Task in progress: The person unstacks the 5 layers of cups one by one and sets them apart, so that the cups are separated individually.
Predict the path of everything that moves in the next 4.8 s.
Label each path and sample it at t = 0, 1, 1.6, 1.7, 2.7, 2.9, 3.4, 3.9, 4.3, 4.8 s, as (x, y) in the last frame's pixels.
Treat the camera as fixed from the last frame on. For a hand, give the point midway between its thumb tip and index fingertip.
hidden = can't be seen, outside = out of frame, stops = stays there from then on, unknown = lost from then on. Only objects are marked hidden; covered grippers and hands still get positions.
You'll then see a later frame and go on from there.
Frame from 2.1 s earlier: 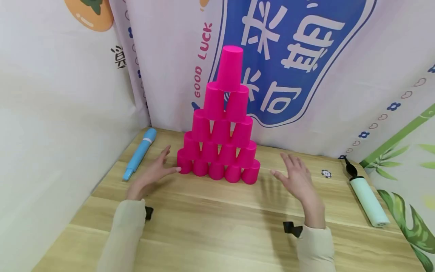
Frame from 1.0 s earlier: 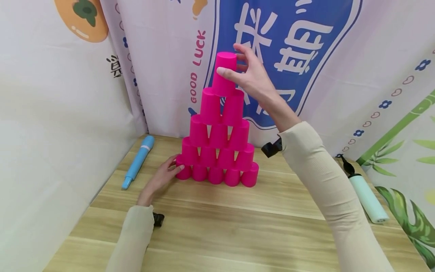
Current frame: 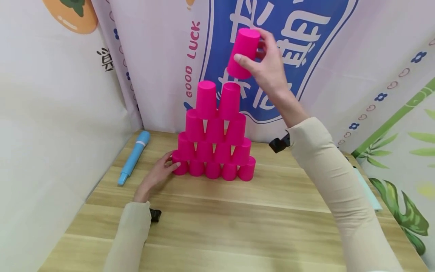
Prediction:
pink plastic cup: (243, 53) (282, 136) (280, 154) stops
pink plastic cup: (230, 101) (230, 101) (230, 101) (230, 101) (230, 101) (230, 101) (230, 100) (238, 99) (277, 102) (305, 126)
right hand: (238, 46) (278, 131) (276, 149) (276, 149) (248, 85) (232, 89) (225, 93) (234, 92) (274, 95) (302, 119)

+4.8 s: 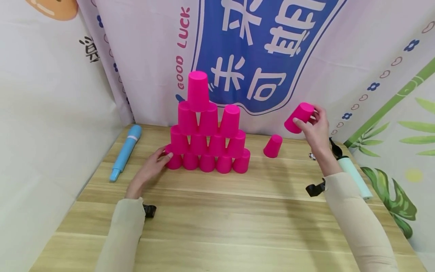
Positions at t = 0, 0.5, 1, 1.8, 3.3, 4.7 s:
pink plastic cup: (299, 118) (298, 140) (290, 149) stops
pink plastic cup: (198, 91) (198, 91) (198, 91) (198, 91) (199, 91) (311, 132)
right hand: (296, 111) (295, 135) (288, 144) (297, 119) (193, 89) (306, 130)

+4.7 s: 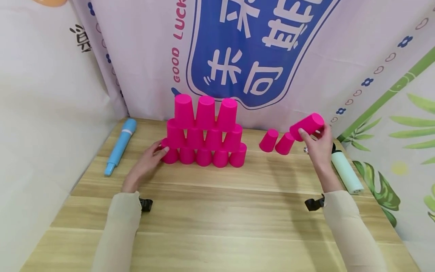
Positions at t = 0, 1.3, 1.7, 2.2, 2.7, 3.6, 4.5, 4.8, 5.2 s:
pink plastic cup: (307, 127) (302, 152) (302, 152) (306, 150) stops
pink plastic cup: (227, 115) (227, 115) (227, 115) (227, 115) (226, 115) (262, 112) (284, 147) (281, 152) (282, 152)
right hand: (302, 124) (299, 151) (300, 148) (264, 111) (223, 107) (257, 108) (281, 144) (279, 148) (280, 149)

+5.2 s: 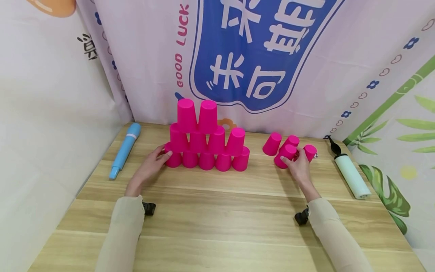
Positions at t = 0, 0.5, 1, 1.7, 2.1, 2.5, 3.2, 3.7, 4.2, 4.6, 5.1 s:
pink plastic cup: (208, 116) (208, 116) (208, 116) (208, 116) (209, 116) (213, 113) (294, 136) (315, 161) (307, 165) stops
right hand: (283, 152) (288, 144) (253, 121) (209, 112) (206, 113) (210, 111) (289, 134) (311, 158) (303, 161) (301, 162) (307, 156)

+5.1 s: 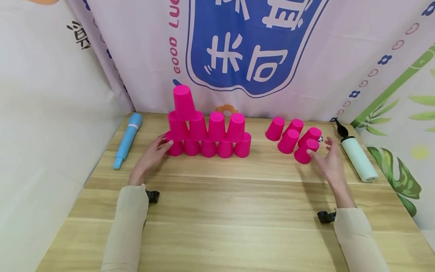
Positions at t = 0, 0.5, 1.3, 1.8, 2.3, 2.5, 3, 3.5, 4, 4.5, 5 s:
pink plastic cup: (184, 103) (184, 103) (184, 103) (199, 97) (234, 104) (250, 110) (296, 120) (345, 127) (334, 145) (328, 148) (328, 147)
right hand: (311, 142) (251, 108) (177, 99) (195, 94) (228, 100) (244, 107) (290, 117) (337, 122) (330, 139) (325, 144) (333, 131)

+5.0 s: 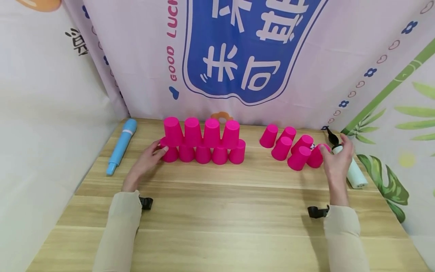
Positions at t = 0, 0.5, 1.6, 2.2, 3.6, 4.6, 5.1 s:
pink plastic cup: (231, 134) (231, 134) (274, 149) (313, 168) stops
pink plastic cup: (212, 133) (212, 133) (212, 133) (212, 133) (212, 133) (211, 131) (232, 128)
right hand: (324, 138) (242, 123) (269, 144) (310, 162) (311, 145) (204, 123) (226, 121)

